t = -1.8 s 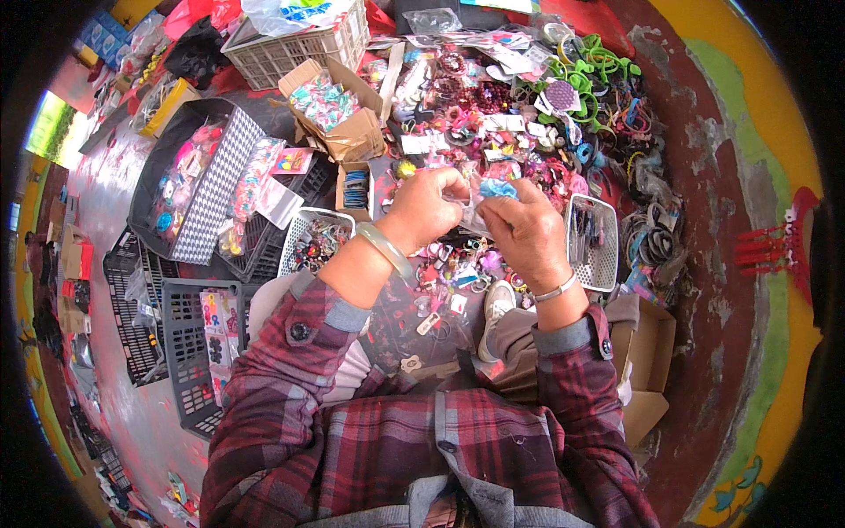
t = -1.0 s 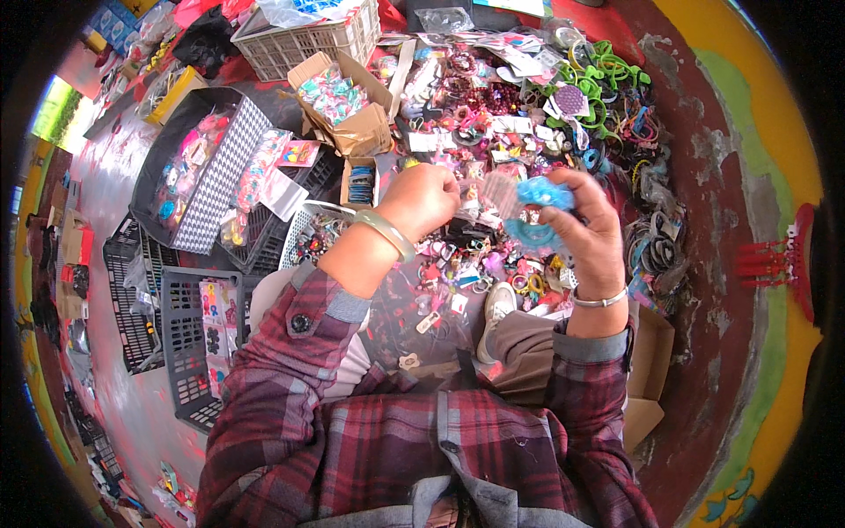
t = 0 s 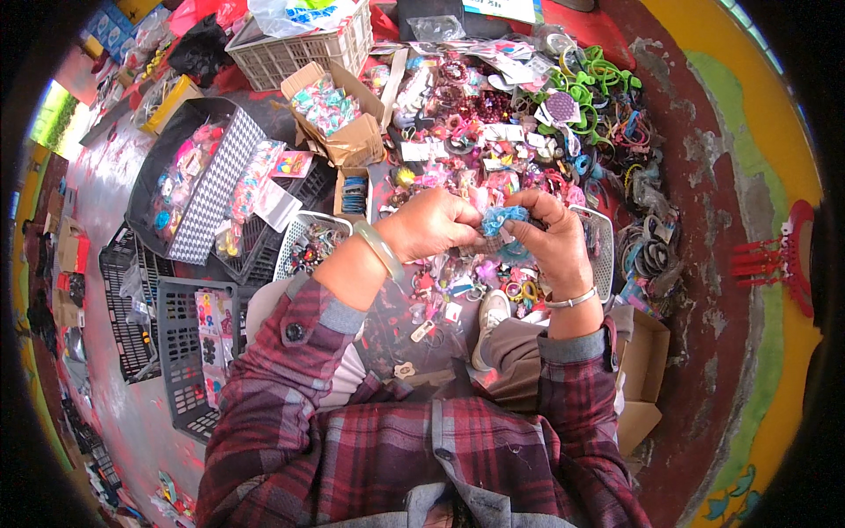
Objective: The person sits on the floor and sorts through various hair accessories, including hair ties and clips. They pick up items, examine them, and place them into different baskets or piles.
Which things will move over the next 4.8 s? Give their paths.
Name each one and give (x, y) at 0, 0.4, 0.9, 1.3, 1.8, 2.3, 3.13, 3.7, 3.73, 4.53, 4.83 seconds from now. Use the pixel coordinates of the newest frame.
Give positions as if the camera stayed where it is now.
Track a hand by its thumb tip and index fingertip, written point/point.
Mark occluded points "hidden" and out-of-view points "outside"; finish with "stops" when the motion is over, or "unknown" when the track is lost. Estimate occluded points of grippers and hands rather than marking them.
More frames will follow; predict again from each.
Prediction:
blue scrunchie with card tag: (503, 224) (507, 241) (521, 230) (507, 225) (496, 218) (496, 216) (478, 224) (479, 200) (479, 200) (485, 204) (483, 179)
small clear plastic bag: (456, 261) (455, 264) (457, 191) (493, 176) (487, 168) (478, 158) (479, 166) (469, 174) (471, 173) (467, 187) (466, 173)
white bunny hair clip: hidden hidden hidden (521, 257) (513, 258) (503, 259) (506, 259) (513, 256) (514, 256) (506, 256) (503, 257)
left hand: (471, 241)/(480, 238) (475, 248)/(485, 239) (465, 171)/(453, 167) (481, 177)/(504, 175) (464, 158)/(495, 150) (460, 157)/(484, 146) (468, 161)/(497, 173) (458, 162)/(478, 158) (457, 161)/(477, 158) (470, 172)/(481, 164) (458, 159)/(474, 153)
right hand: (508, 225)/(508, 207) (501, 250)/(498, 222) (518, 217)/(515, 210) (526, 192)/(518, 186) (501, 206)/(505, 187) (499, 196)/(505, 188) (491, 199)/(489, 190) (497, 198)/(495, 192) (499, 197)/(497, 191) (505, 189)/(499, 191) (494, 199)/(491, 194)

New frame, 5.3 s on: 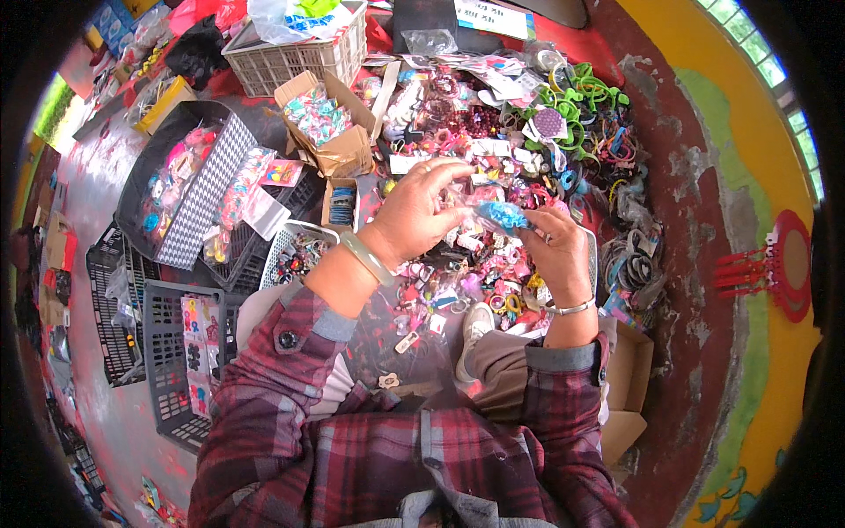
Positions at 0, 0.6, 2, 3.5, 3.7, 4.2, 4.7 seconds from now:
blue scrunchie with card tag: (502, 215) (499, 229) (479, 232) (510, 191) (509, 191) (503, 192) (501, 198)
small clear plastic bag: (486, 215) (486, 229) (476, 231) (498, 208) stops
left hand: (463, 203)/(472, 177) (475, 233)/(487, 219) (470, 203)/(476, 192) (467, 195)/(470, 217) (464, 202)/(470, 216) (462, 216)/(466, 217) (467, 224)/(468, 225)
right hand: (522, 234)/(526, 215) (521, 227)/(522, 221) (567, 196)/(537, 197) (537, 195)/(530, 196) (539, 198)/(530, 198) (533, 196)/(518, 194) (532, 196)/(515, 197)

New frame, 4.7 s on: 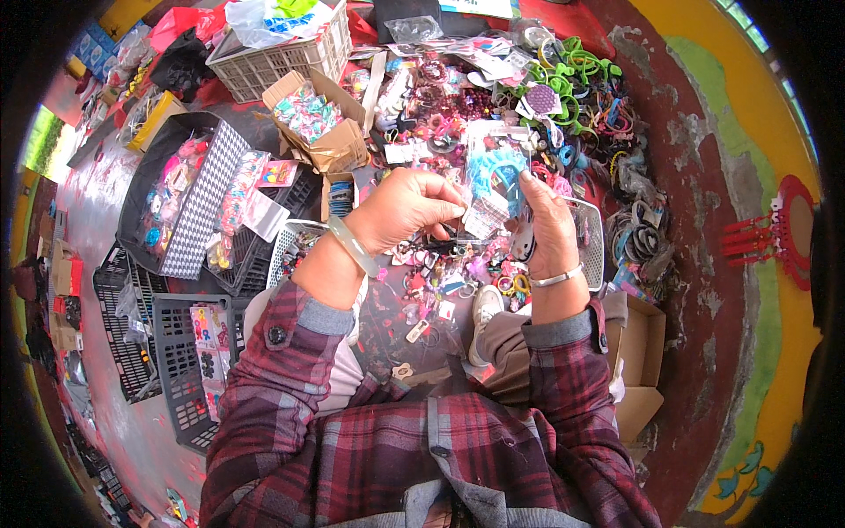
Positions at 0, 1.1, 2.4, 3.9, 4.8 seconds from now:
blue scrunchie with card tag: (495, 177) (491, 176) (496, 186) (471, 211) (463, 201)
small clear plastic bag: (494, 182) (490, 180) (495, 187) (471, 207) (463, 204)
left hand: (462, 206)/(464, 207) (454, 201)/(456, 194) (460, 212)/(464, 208) (462, 183)/(472, 173) (459, 180)/(477, 176)
right hand: (527, 173)/(510, 175) (520, 178)/(506, 176) (525, 177)/(511, 175) (495, 193)/(481, 192) (480, 194)/(480, 180)

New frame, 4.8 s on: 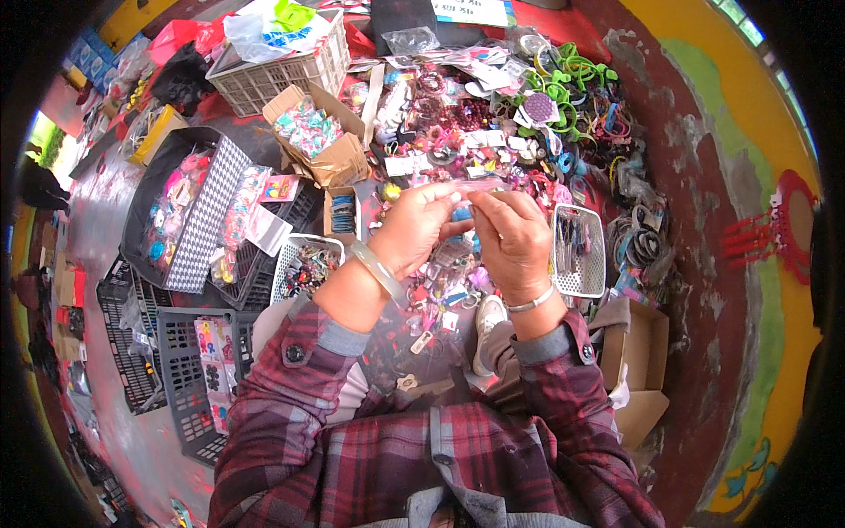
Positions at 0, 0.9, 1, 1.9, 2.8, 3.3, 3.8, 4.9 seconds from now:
blue scrunchie with card tag: (462, 215) (472, 221) (467, 218) (472, 221) (424, 191) (442, 208) (442, 205) (419, 173)
small clear plastic bag: (462, 218) (476, 218) (473, 216) (476, 221) (423, 198) (440, 212) (440, 210) (418, 181)
left hand: (458, 194)/(475, 190) (460, 211)/(475, 206) (456, 207)/(473, 203) (460, 212)/(475, 204) (390, 165)/(406, 160) (410, 174)/(429, 175) (404, 170)/(426, 169) (368, 152)/(385, 139)
right hand: (479, 208)/(479, 194) (508, 198)/(513, 192) (510, 198)/(513, 191) (516, 191)/(520, 187) (471, 249)/(468, 243) (502, 206)/(497, 208) (513, 210)/(505, 201) (506, 209)/(505, 216)

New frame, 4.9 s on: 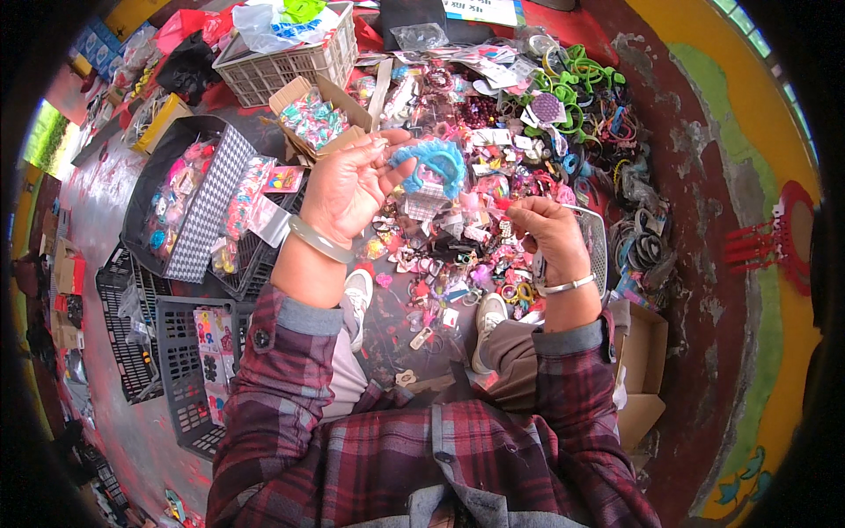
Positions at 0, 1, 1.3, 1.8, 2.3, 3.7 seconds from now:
blue scrunchie with card tag: (429, 166) (479, 223) (479, 224) (481, 235) (479, 223) (484, 223)
small clear plastic bag: (428, 174) (475, 225) (475, 227) (476, 242) (476, 229) (481, 224)
left hand: (378, 143)/(396, 131) (454, 184)/(472, 183) (455, 182)/(473, 181) (450, 183)/(467, 182) (438, 180)/(462, 184) (460, 176)/(478, 185)
right hand: (514, 206)/(512, 213) (508, 207)/(505, 201) (513, 204)/(509, 196) (521, 202)/(514, 199) (546, 190)/(530, 187) (521, 199)/(515, 196)

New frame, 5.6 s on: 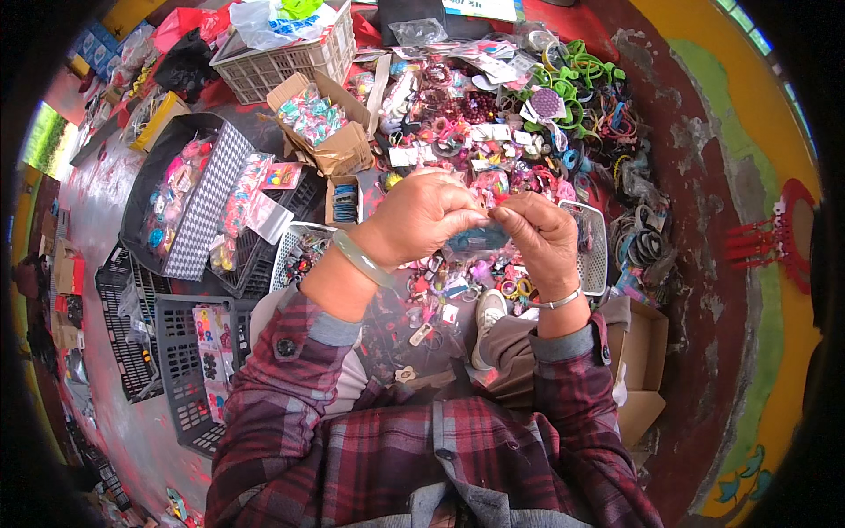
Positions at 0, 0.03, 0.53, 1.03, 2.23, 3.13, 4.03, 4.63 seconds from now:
blue scrunchie with card tag: (475, 238) (477, 238) (501, 212) (490, 215) (124, 237) (156, 228) (155, 239) (155, 239)
small clear plastic bag: (475, 235) (477, 235) (494, 216) (485, 215) (135, 234) (162, 226) hidden hidden
white bunny hair clip: hidden hidden hidden hidden hidden hidden (477, 258) (533, 356)
left hand: (477, 218)/(475, 214) (476, 216)/(473, 213) (490, 209)/(503, 195) (476, 211)/(487, 202) (134, 241)/(133, 238) (173, 227)/(166, 227) (213, 186)/(218, 172) (505, 366)/(541, 357)
right hand: (500, 213)/(500, 212) (503, 213)/(503, 213) (540, 188)/(530, 191) (547, 180)/(540, 182) (404, 231)/(403, 227) (423, 255)/(422, 252) (523, 188)/(472, 172) (590, 297)/(547, 279)

